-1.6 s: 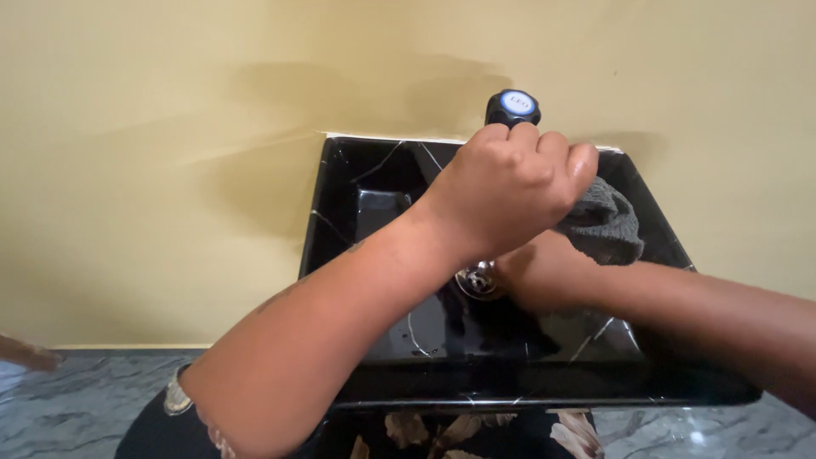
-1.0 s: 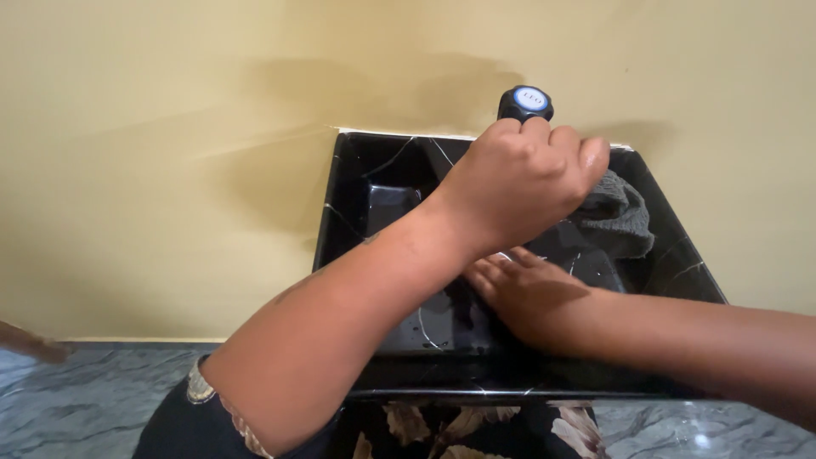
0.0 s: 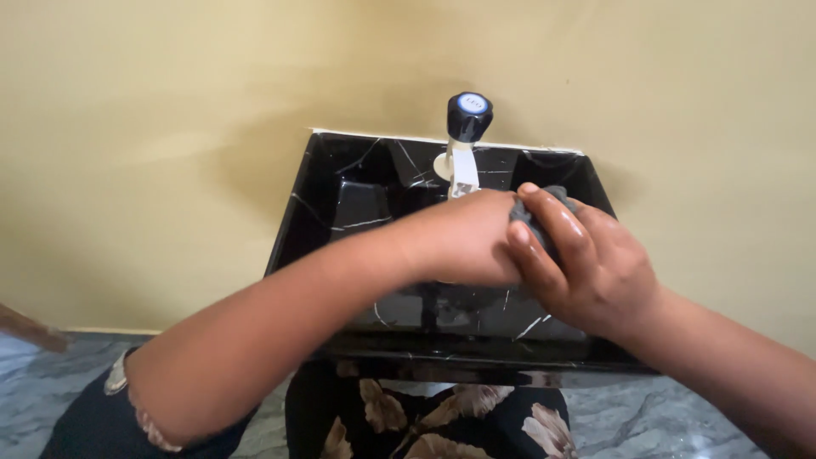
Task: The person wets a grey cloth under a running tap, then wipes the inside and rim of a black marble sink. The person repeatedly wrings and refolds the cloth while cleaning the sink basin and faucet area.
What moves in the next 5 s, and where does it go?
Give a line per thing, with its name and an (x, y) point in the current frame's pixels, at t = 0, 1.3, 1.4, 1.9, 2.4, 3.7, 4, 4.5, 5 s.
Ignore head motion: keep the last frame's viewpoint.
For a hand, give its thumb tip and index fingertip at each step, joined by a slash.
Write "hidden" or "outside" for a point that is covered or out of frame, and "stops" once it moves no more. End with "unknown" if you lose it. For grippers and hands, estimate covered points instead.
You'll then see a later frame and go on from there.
grey cloth: (541, 214) hidden hidden (526, 215) (510, 128) (522, 152) (531, 158) (532, 160) (531, 167)
left hand: (532, 264)/(531, 254) (483, 241)/(473, 243) (484, 239)/(473, 240) (493, 238)/(486, 213) (484, 167)/(468, 128) (487, 183)/(474, 149) (487, 184)/(476, 152) (491, 190)/(480, 156) (485, 199)/(482, 150)
right hand: (520, 238)/(512, 220) (483, 275)/(491, 268) (487, 278)/(492, 269) (507, 221)/(517, 184) (479, 139)/(486, 109) (480, 139)/(455, 82) (459, 134)/(509, 109) (453, 131)/(460, 69) (457, 141)/(453, 90)

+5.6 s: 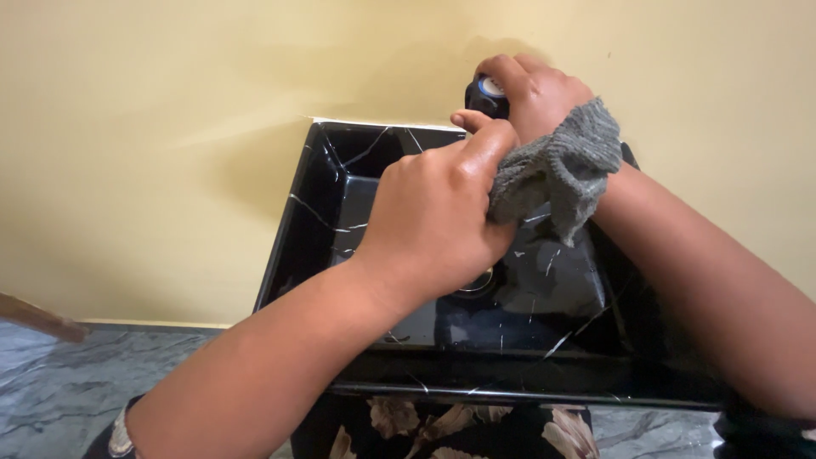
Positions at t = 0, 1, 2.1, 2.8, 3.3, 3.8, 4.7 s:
grey cloth: (564, 168) (524, 198) hidden hidden (525, 260) (568, 151) (486, 247)
left hand: (507, 201)/(500, 158) (537, 250)/(505, 172) (491, 245)/(487, 240) (507, 270)/(488, 276) (526, 300)/(514, 302) (536, 140)/(523, 184) (514, 126)/(541, 124)
right hand: (460, 122)/(492, 77) (545, 203)/(560, 178) (513, 267)/(523, 252) (515, 200)/(548, 231) (523, 201)/(555, 229) (527, 188)/(575, 111) (624, 161)/(550, 129)

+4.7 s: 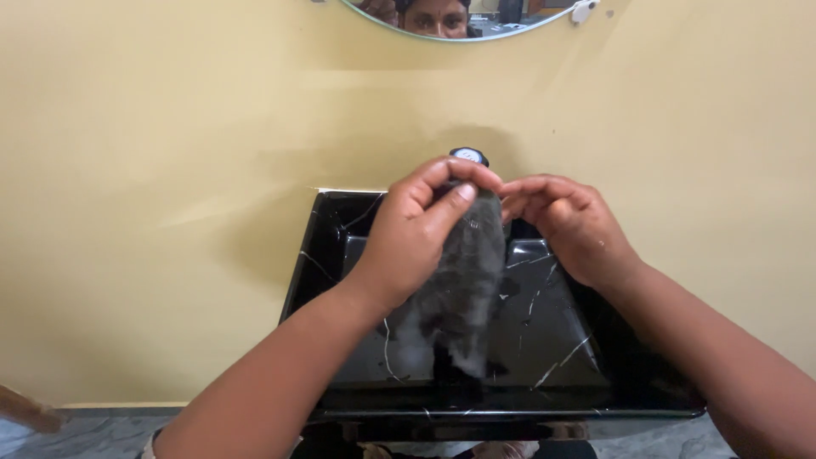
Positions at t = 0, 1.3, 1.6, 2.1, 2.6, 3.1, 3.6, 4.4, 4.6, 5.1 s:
grey cloth: (459, 283) (605, 382) (541, 391) (419, 388) (564, 362) (571, 256) (519, 336) (503, 200) (503, 204) (503, 247)
left hand: (470, 188)/(490, 185) (523, 373)/(557, 370) (520, 301)/(519, 294) (507, 273)/(501, 271) (509, 266)/(502, 266) (505, 262)/(494, 259) (497, 256)/(489, 259) (471, 216)/(466, 214) (473, 214)/(465, 217) (470, 212)/(460, 220)
right hand: (556, 209)/(503, 189) (710, 393)/(683, 382) (612, 455)/(575, 394) (461, 458)/(400, 401) (572, 392)/(561, 362) (537, 289)/(537, 244) (535, 396)/(499, 367) (458, 257)/(448, 231) (454, 257)/(445, 246) (468, 304)/(439, 279)

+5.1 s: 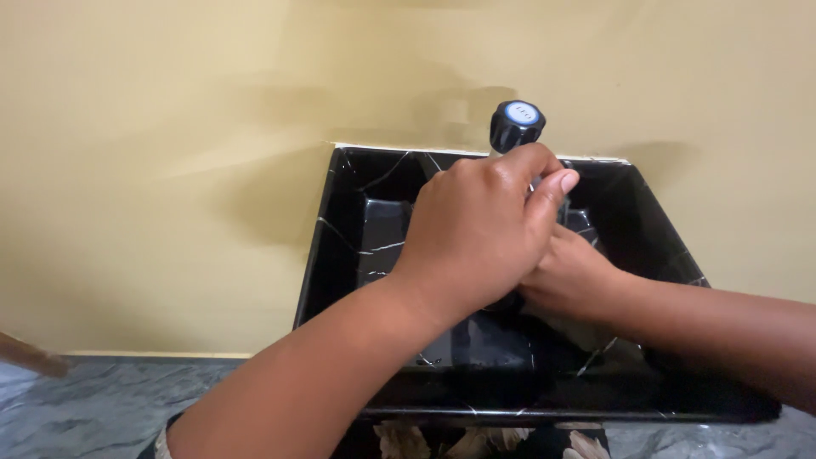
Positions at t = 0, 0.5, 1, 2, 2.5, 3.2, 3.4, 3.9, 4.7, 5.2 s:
grey cloth: (562, 214) (406, 196) (384, 221) (602, 417) outside outside outside outside outside (597, 455)
left hand: (571, 175)/(548, 183) (578, 185)/(557, 186) (578, 197)/(556, 206) (592, 216)/(563, 223) outside/(689, 447) outside outside outside outside (433, 396)/(435, 364)
right hand: (515, 275)/(484, 246) (403, 220)/(404, 172) (374, 288)/(362, 220) outside outside outside outside outside/(586, 450) outside (745, 381)/(750, 384)

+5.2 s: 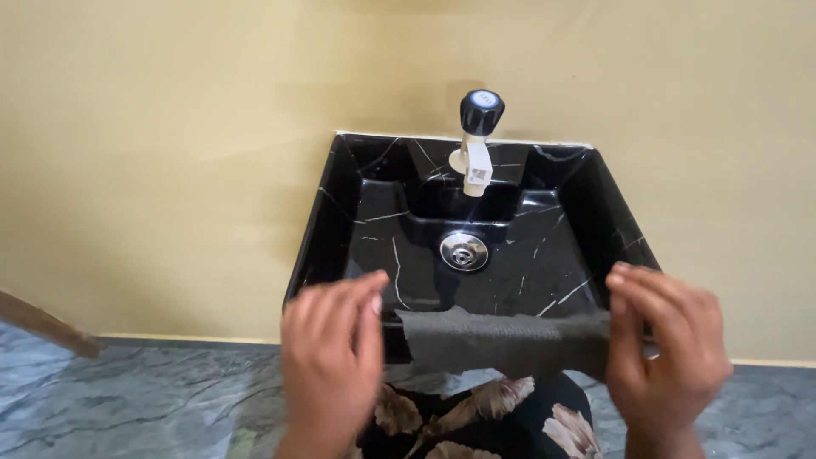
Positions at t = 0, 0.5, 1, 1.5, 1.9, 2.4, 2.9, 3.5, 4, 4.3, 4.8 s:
grey cloth: (504, 342) (528, 332) (612, 329) (570, 331) (403, 327) (370, 308) (374, 285) (376, 209) (354, 200) (374, 261) (435, 270)
left hand: (385, 306)/(385, 280) (530, 360)/(509, 314) (631, 365)/(582, 331) (556, 363)/(543, 322) (370, 366)/(340, 303) (368, 354)/(347, 306) (394, 300)/(382, 257) (408, 230)/(387, 186) (387, 229)/(365, 179) (417, 289)/(388, 240) (471, 301)/(451, 250)
right hand: (617, 284)/(617, 284) (532, 337)/(539, 316) (628, 336)/(628, 323) (574, 348)/(589, 333) (546, 334)/(548, 334) (545, 354)/(551, 337) (526, 368)/(529, 351) (522, 368)/(525, 357) unknown

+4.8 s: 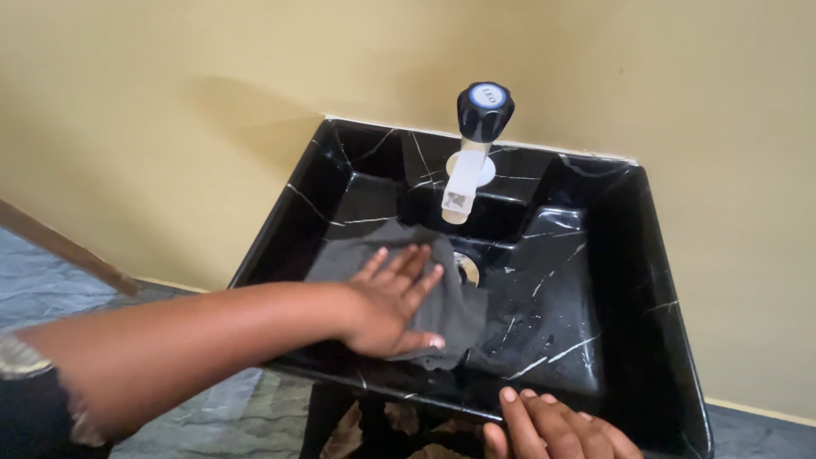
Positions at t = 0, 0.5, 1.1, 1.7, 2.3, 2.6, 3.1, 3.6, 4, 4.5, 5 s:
grey cloth: (408, 293) (470, 296) (574, 261) (516, 350) (448, 373) (423, 395) (426, 421) (409, 418) (426, 432) (433, 412) (433, 412)
left hand: (441, 342)/(437, 268) (511, 335)/(506, 258) (603, 295)/(589, 222) (500, 398)/(531, 395) (483, 448)/(530, 414) outside/(470, 447) (336, 393)/(303, 360) (327, 429)/(298, 354) (306, 398)/(314, 345) (289, 417)/(302, 348) (303, 400)/(304, 343)
right hand: (491, 424)/(509, 397) (485, 431)/(507, 402) (485, 438)/(505, 403) (499, 430)/(515, 404) (538, 453)/(550, 433) (541, 436)/(538, 431) outside (557, 431)/(543, 416) outside/(587, 454) (557, 435)/(574, 411) (552, 425)/(569, 395)

